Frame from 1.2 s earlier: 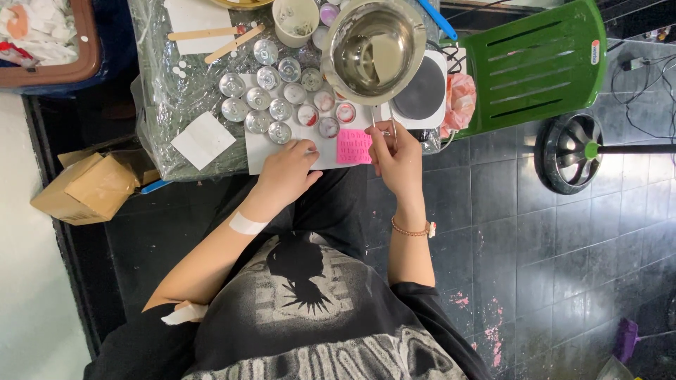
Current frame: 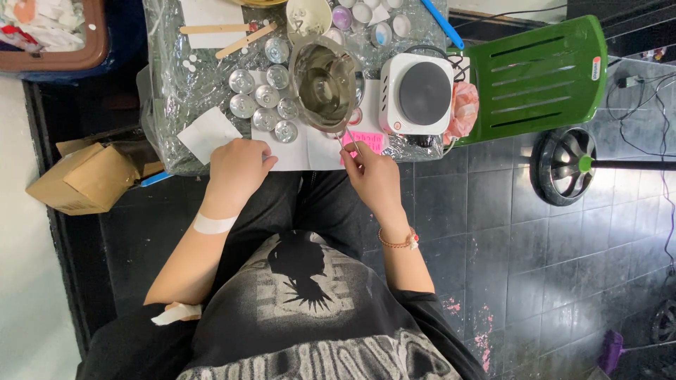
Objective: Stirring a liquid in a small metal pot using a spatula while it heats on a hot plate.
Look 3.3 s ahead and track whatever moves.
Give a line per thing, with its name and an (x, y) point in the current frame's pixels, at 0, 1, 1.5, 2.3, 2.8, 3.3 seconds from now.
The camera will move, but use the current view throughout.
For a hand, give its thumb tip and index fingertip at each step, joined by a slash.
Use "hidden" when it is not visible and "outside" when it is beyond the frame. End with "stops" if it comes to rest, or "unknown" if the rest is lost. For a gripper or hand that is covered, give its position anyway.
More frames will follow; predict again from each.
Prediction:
small metal pot with wire handle: (325, 84) (325, 84) (327, 81) (330, 95) (320, 111) (320, 110)
left hand: (273, 161)/(266, 157) (261, 156)/(252, 151) stops
right hand: (342, 154)/(346, 151) (348, 155)/(351, 151) (349, 153)/(352, 149) (350, 165)/(355, 164) (343, 178)/(348, 175) (342, 176)/(347, 173)

